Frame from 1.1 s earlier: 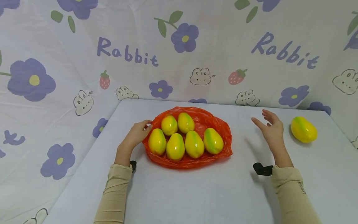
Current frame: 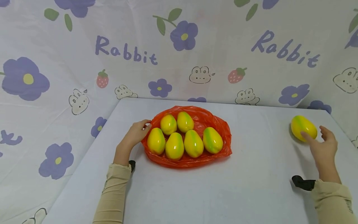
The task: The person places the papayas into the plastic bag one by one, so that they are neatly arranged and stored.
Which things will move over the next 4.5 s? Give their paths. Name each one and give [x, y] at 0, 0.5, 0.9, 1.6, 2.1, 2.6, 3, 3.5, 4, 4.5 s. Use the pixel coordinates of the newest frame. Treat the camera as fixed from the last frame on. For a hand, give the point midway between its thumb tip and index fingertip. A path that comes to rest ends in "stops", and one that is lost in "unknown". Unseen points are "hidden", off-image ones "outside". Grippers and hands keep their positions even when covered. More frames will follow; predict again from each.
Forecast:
yellow papaya: [304, 129] [303, 129] [303, 128] [285, 120] [267, 114] [245, 112] [229, 110] [212, 112] [203, 116] [202, 119]
right hand: [304, 126] [301, 129] [300, 129] [284, 123] [269, 116] [249, 114] [234, 112] [218, 114] [209, 116] [207, 118]

